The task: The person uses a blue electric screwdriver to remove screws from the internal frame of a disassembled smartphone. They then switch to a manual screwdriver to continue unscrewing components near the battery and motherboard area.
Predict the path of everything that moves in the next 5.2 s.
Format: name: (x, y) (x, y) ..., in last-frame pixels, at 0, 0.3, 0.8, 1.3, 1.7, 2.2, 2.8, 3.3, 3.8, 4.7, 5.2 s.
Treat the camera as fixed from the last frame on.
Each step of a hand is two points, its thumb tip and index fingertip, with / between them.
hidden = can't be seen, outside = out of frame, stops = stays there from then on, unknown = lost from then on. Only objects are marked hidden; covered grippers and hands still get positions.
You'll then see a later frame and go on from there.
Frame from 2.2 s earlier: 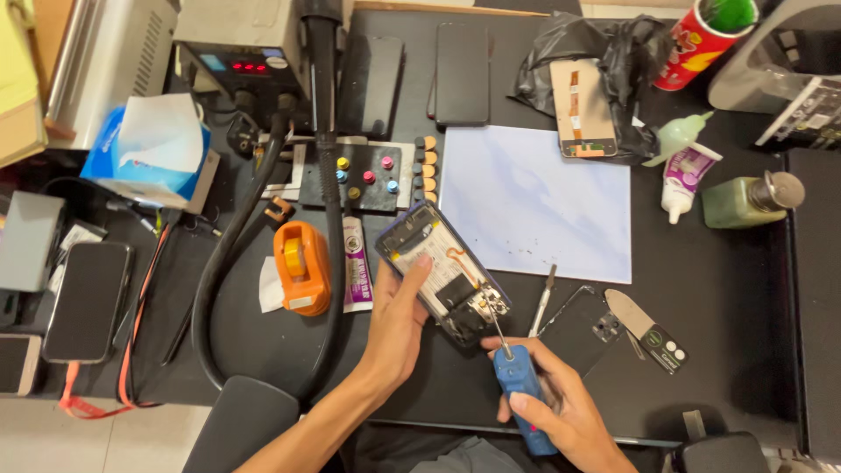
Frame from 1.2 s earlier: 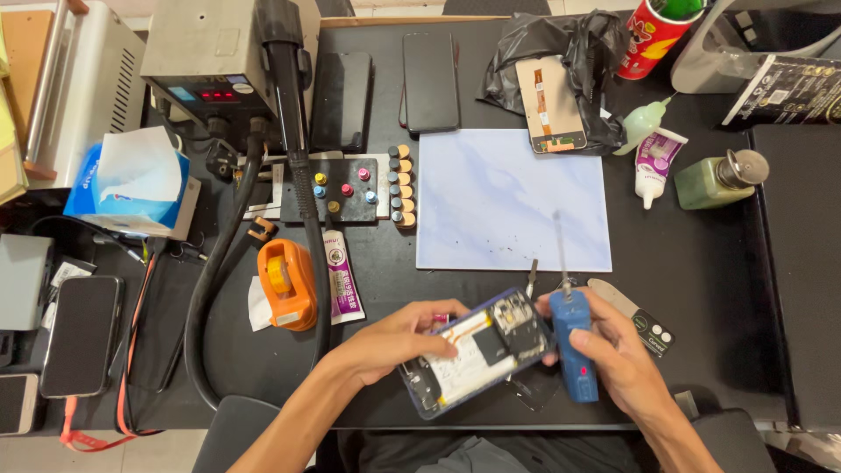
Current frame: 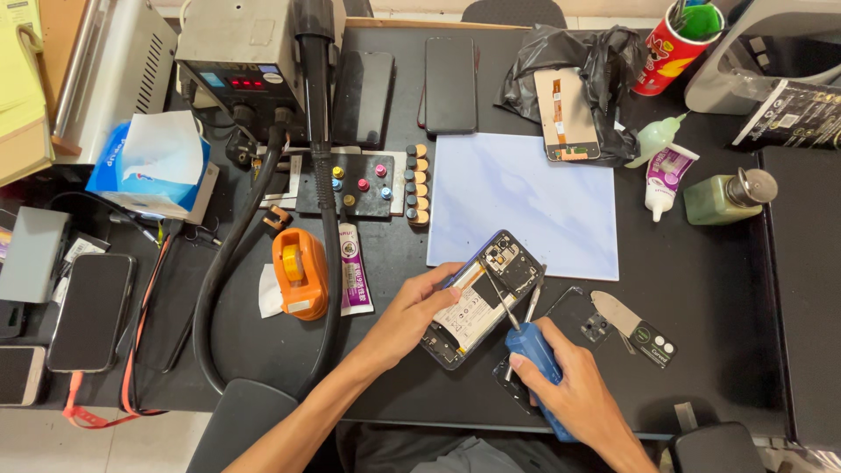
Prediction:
blue electric screwdriver: (544, 380) (543, 380) (540, 381) (537, 384) (538, 384) (537, 386) (536, 386) (536, 386) (535, 384) (537, 384) (567, 364)
left hand: (459, 292)/(480, 275) (459, 293)/(479, 274) (459, 291)/(478, 273) (458, 291)/(478, 273) (456, 290)/(476, 272) (457, 292)/(477, 273) (455, 291)/(477, 271) (461, 294)/(479, 274) (467, 301)/(484, 281) (464, 305)/(464, 276) (448, 287)/(453, 278)
right hand: (514, 359)/(520, 345) (512, 358)/(518, 345) (506, 366)/(517, 351) (503, 378)/(511, 345) (505, 372)/(516, 354) (503, 380)/(510, 342) (502, 379)/(507, 345) (500, 379)/(513, 355) (502, 376)/(510, 350) (505, 375)/(515, 350) (557, 333)/(550, 320)

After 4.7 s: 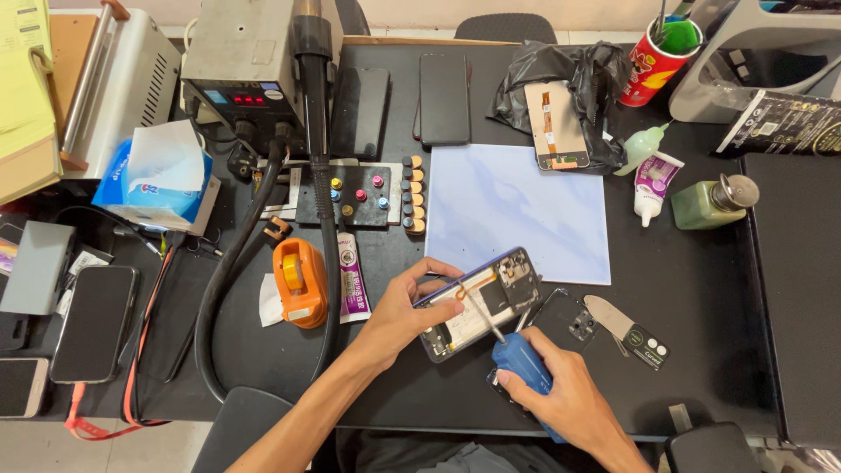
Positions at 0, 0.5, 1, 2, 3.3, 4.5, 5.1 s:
opened blue smartphone: (474, 305) (472, 294) (468, 306) (431, 324) (437, 333) (443, 320) (444, 320)
blue electric screwdriver: (534, 385) (563, 365) (563, 364) (548, 373) (518, 403) (500, 403) (495, 407)
left hand: (461, 308)/(460, 281) (445, 291)/(450, 283) (439, 280)/(445, 276) (446, 286)/(451, 286) (449, 290)/(460, 265) (480, 308)/(471, 276) (482, 311)/(468, 277)
right hand: (502, 376)/(512, 352) (552, 335)/(545, 323) (558, 324)/(542, 320) (528, 347)/(524, 343) (498, 372)/(485, 366) (491, 379)/(474, 371) (481, 388)/(471, 375)

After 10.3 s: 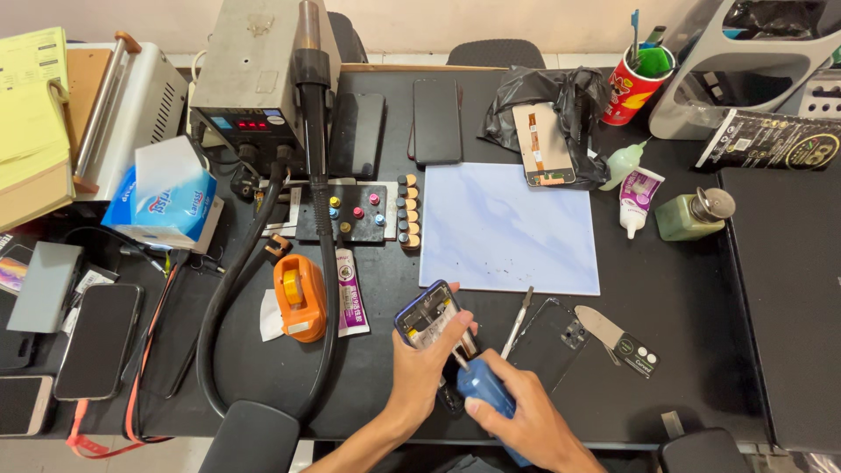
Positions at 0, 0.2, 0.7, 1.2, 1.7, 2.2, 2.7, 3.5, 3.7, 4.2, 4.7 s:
opened blue smartphone: (435, 336) (439, 342) (449, 330) (475, 344) stops
blue electric screwdriver: (495, 410) (504, 401) (556, 371) (568, 365) (569, 364) (558, 363) (567, 359) (657, 281) (647, 273) (652, 270) (667, 284)
left hand: (466, 319)/(457, 289) (433, 298)/(449, 282) (392, 269)/(404, 261) (424, 285)/(429, 273) (436, 294)/(437, 278) (395, 366)/(422, 330) (386, 321)/(403, 291) (404, 281)/(414, 258) (413, 278)/(419, 255) (425, 282)/(427, 254) (440, 439)/(446, 382)
right hand: (469, 403)/(470, 378) (480, 383)/(479, 371) (549, 339)/(533, 328) (559, 328)/(545, 318) (558, 325)/(548, 324) (545, 325)/(532, 319) (554, 318)/(542, 314) (627, 291)/(661, 242) (621, 278)/(645, 234) (627, 277)/(652, 235) (586, 310)/(608, 271)

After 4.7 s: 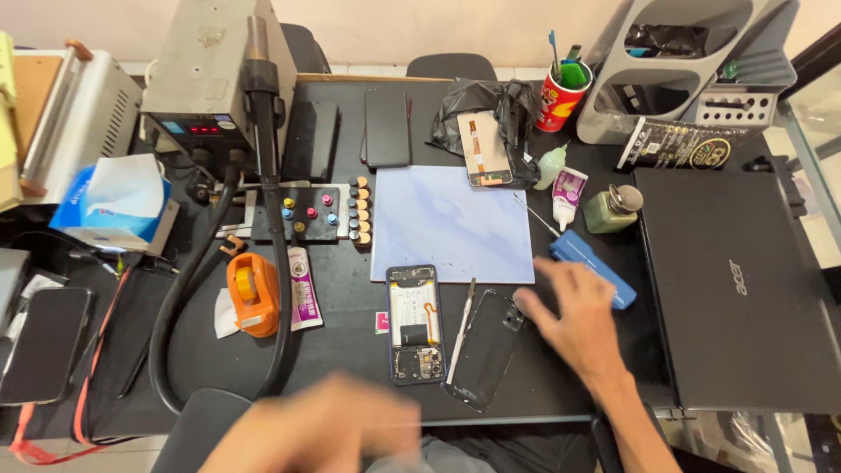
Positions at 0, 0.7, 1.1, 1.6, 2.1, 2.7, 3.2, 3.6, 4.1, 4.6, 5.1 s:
opened blue smartphone: (415, 325) (407, 331) (402, 334) (323, 302) (306, 296) (329, 298) (369, 316) (411, 322) (395, 314) (397, 320) (403, 318)
dark phone glass panel: (485, 351) (477, 365) (480, 359) (490, 328) (417, 328) (380, 308) (353, 293) stops
flat metal pry tool with black end: (552, 331) (552, 331) (552, 331) (552, 331) (552, 331) (552, 331) (555, 324) (581, 310) stops
left hand: (371, 405)/(381, 359) (442, 341)/(397, 266) (422, 344)/(383, 267) (301, 286)/(360, 286) (276, 281)/(349, 266) (312, 305)/(357, 256) (365, 300)/(377, 270) (417, 309)/(431, 280) (407, 297)/(427, 286) stops
right hand: (520, 300)/(538, 264) (473, 357)/(493, 299) (480, 342)/(492, 296) (521, 281)/(510, 265) (425, 269)/(416, 264) (418, 289)/(419, 284) (555, 344)/(565, 320) (574, 322)/(586, 310) (568, 329)/(579, 316) stops

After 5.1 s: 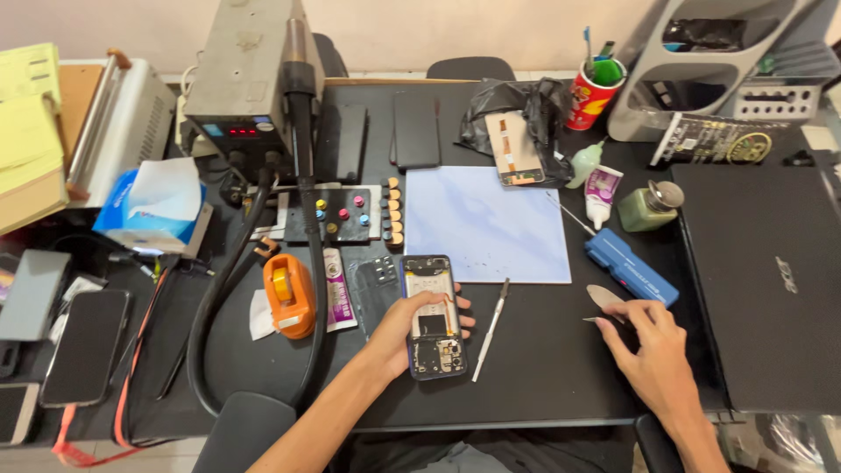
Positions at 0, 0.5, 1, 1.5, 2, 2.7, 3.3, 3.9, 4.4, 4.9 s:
opened blue smartphone: (432, 317) (436, 312) (444, 303) (449, 310) (448, 314) (442, 316) (435, 314) (429, 312) stops
slim dark manual screwdriver: hidden hidden hidden hidden hidden (608, 57) (506, 249) (494, 265) (494, 269) (489, 271)
left hand: (439, 298)/(456, 290) (445, 289)/(465, 284) (447, 279)/(472, 279) (454, 290)/(481, 291) (451, 296)/(480, 293) (448, 297)/(475, 291) (442, 289)/(459, 293) (439, 290)/(450, 285) stops
right hand: (600, 324)/(608, 310) (634, 176)/(637, 169) (587, 42)/(605, 25) (588, 38)/(603, 48) (595, 44)/(609, 52) outside/(622, 20) (526, 262)/(497, 260) (477, 273)/(497, 268) (481, 265)/(498, 276) (490, 254)/(510, 296)

